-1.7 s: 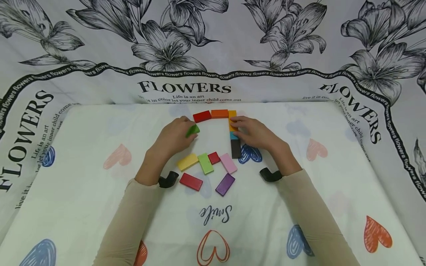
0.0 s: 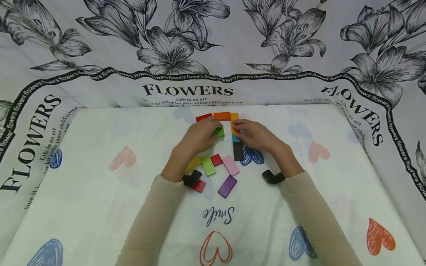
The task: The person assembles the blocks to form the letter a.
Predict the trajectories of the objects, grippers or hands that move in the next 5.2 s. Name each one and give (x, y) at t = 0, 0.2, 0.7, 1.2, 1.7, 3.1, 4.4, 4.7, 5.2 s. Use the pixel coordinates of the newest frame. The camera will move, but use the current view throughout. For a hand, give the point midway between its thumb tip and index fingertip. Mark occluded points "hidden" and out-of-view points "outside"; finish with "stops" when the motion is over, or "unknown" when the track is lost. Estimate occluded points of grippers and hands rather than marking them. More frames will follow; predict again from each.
green rectangular block: (219, 132) (221, 134) (225, 136) (227, 137) (229, 138) (225, 138) stops
light green rectangular block: (208, 166) (208, 166) (208, 166) (208, 166) (208, 166) (208, 166) (208, 166) (207, 165) (202, 153)
left hand: (215, 134) (218, 136) (222, 138) (224, 138) (225, 139) (221, 136) (205, 163) (206, 168) (199, 155)

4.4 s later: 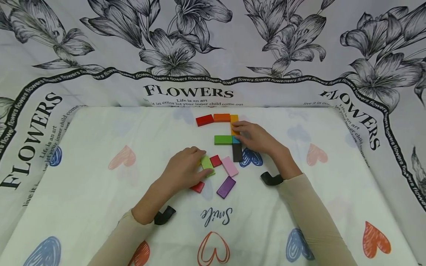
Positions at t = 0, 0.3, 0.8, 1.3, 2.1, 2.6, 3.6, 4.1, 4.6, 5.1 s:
light green rectangular block: (208, 165) (207, 166) (202, 154) (199, 149) (200, 145) (199, 143) (204, 143) stops
left hand: (205, 164) (206, 169) (199, 156) (197, 151) (197, 147) stops

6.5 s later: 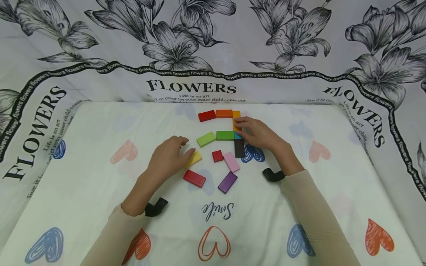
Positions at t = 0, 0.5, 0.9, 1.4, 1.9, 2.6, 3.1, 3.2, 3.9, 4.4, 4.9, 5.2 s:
pale yellow rectangular block: (194, 158) (192, 159) (192, 158) (192, 158) (188, 151) (193, 152) stops
left hand: (186, 148) (178, 163) (179, 164) (181, 165) (179, 159) (186, 160) (187, 162) stops

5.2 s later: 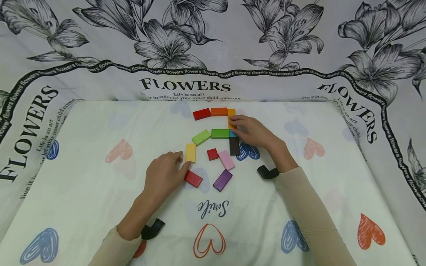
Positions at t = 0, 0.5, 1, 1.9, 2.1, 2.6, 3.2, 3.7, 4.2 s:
red rectangular block: (193, 179) (193, 179) (192, 179) (193, 178) (194, 178) (201, 173) stops
left hand: (181, 163) (193, 181) (184, 180) (182, 176) (183, 176) (190, 171) stops

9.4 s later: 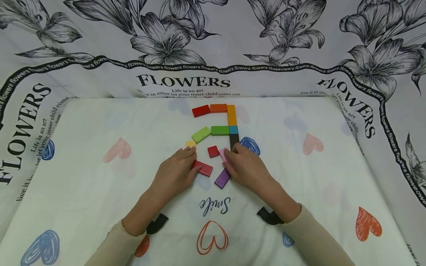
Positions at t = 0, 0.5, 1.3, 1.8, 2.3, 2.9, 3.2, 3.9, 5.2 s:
pink rectangular block: (223, 154) (224, 153) (226, 154) (239, 158) (243, 161) (244, 162) (244, 163) (243, 162) hidden
right hand: (218, 159) (220, 159) (223, 157) (238, 161) (241, 165) (243, 166) (243, 164) (241, 164) (203, 158)

